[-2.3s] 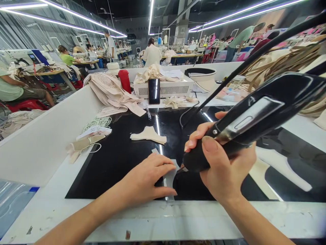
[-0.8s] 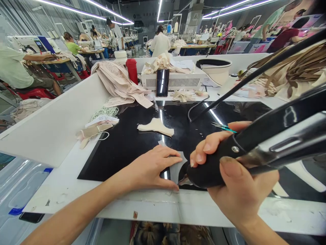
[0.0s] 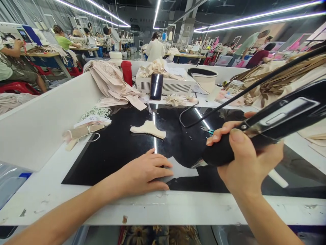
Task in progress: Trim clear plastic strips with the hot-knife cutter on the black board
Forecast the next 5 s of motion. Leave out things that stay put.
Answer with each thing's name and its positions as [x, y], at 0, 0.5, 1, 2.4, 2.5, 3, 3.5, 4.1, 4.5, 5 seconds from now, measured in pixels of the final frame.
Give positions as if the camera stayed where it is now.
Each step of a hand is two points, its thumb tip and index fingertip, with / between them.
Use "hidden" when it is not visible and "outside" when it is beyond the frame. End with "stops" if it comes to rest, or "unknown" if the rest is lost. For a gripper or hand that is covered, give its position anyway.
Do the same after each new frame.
black hot-knife cutter: [270, 124] [257, 131] [259, 131] [250, 142] [245, 143] [275, 130] [284, 130] [290, 128] [292, 127] [286, 121]
left hand: [169, 191]/[175, 179] [170, 193]/[178, 183] [164, 182]/[175, 177] [166, 191]/[178, 177] [166, 192]/[178, 181] [171, 194]/[177, 177] [174, 194]/[182, 175] [174, 192]/[184, 175] [167, 166]/[173, 157] [164, 164]/[166, 165]
right hand: [225, 127]/[248, 120] [210, 141]/[226, 126] [211, 138]/[227, 122] [204, 150]/[219, 129] [201, 153]/[217, 130] [225, 134]/[249, 121] [226, 136]/[247, 122] [235, 132]/[258, 122] [235, 132]/[257, 120] [227, 131]/[249, 126]

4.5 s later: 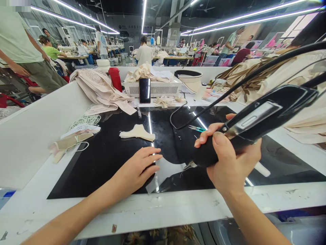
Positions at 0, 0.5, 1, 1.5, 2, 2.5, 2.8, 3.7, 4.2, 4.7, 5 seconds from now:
black hot-knife cutter: [253, 122] [248, 118] [235, 103] stops
clear plastic strip: [164, 171] [164, 170] [159, 161] [143, 161] [143, 135] [142, 133] [142, 133] hidden hidden hidden hidden
left hand: [158, 168]/[163, 159] [156, 166]/[157, 168] [155, 160]/[154, 162] [148, 153]/[144, 155] [141, 132]/[139, 133] [140, 130]/[138, 130] [139, 132]/[136, 134] [183, 171]/[183, 176] [212, 181]/[210, 182] [214, 181]/[216, 172] [219, 183]/[216, 171]
right hand: [210, 131]/[228, 118] [203, 131]/[221, 125] [189, 161]/[184, 153] [156, 148]/[154, 148] [149, 136]/[150, 139] [147, 133]/[148, 135] [146, 133]/[147, 134] [234, 168]/[229, 167] [234, 167]/[223, 170] [233, 166]/[228, 173] [249, 147]/[240, 151]

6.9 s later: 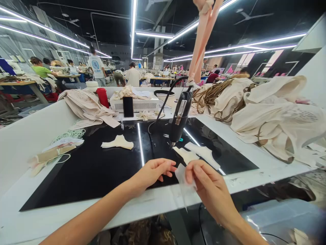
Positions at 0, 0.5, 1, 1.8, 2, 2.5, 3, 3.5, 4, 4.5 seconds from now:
clear plastic strip: [182, 180] [156, 191] [149, 191] [134, 190] [134, 180] [143, 166] stops
left hand: [172, 162]/[176, 167] [155, 176]/[156, 178] [147, 175]/[141, 178] [145, 173]/[141, 177] [142, 164]/[138, 171] [136, 168]/[139, 171] [135, 169]/[138, 169] stops
right hand: [194, 163]/[187, 172] [170, 179]/[166, 175] [162, 189]/[163, 196] [153, 186]/[149, 188] [151, 179]/[150, 186] [157, 173]/[154, 176] [200, 150]/[200, 151] [193, 153]/[195, 153] [193, 152]/[195, 151] [194, 149]/[195, 148]

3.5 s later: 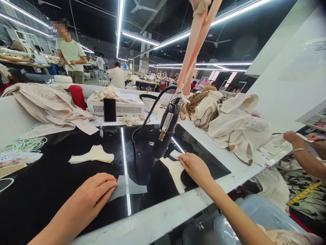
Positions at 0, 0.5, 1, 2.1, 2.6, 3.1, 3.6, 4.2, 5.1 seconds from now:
clear plastic strip: hidden hidden hidden [205, 158] [173, 173] [121, 191] [123, 196] [125, 190] [121, 202]
left hand: [113, 189]/[118, 186] [113, 189]/[118, 186] [113, 188]/[117, 185] [114, 187]/[117, 184] [120, 192]/[125, 193] [124, 196]/[123, 199] [117, 183]/[113, 194] [114, 178]/[103, 197] [113, 175]/[109, 189]
right hand: [177, 160]/[179, 160] [177, 159]/[179, 159] [178, 156]/[179, 156] [210, 144]/[207, 142] [170, 162]/[170, 166] [125, 183]/[125, 196] [130, 186]/[129, 192] [140, 188]/[154, 209] [136, 206]/[147, 221]

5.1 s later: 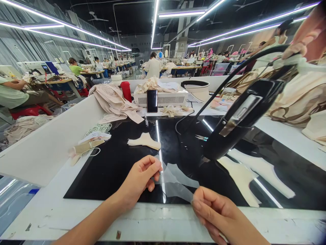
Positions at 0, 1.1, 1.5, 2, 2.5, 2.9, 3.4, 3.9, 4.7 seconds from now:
clear plastic strip: [173, 186] [184, 175] [183, 177] [183, 179] [179, 189] [186, 198] [180, 194] [177, 179] [173, 175]
left hand: [165, 160]/[159, 171] [166, 168]/[165, 171] [169, 168]/[163, 174] [166, 164]/[158, 177] [169, 170]/[165, 181] [172, 191]/[167, 196] [182, 187]/[177, 183] [179, 173]/[171, 178] [166, 173]/[163, 177]
right hand: [191, 196]/[200, 215] [210, 182]/[211, 191] [210, 181]/[210, 192] [210, 185]/[217, 202] [207, 206]/[198, 212] [191, 193]/[178, 196] [184, 181]/[186, 196] [188, 178]/[185, 183] [182, 174]/[179, 179]

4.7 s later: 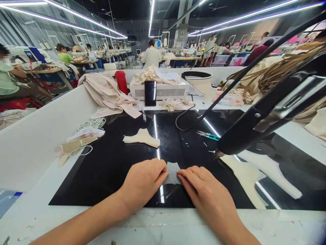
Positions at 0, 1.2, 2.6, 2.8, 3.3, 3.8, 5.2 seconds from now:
black hot-knife cutter: [275, 112] [275, 112] [267, 107] [253, 111] [232, 121] [235, 121] [218, 121]
clear plastic strip: [173, 173] [176, 168] [184, 186] [184, 185] stops
clear plastic strip: [173, 174] [174, 168] [186, 185] stops
left hand: [164, 172]/[161, 176] [180, 181]/[179, 180] [184, 192]/[181, 186] stops
right hand: [183, 174]/[179, 178] [182, 173]/[179, 178] [239, 123]/[232, 112] [217, 130]/[220, 116] [202, 138]/[208, 122] [200, 135]/[208, 125] [189, 134]/[198, 126]

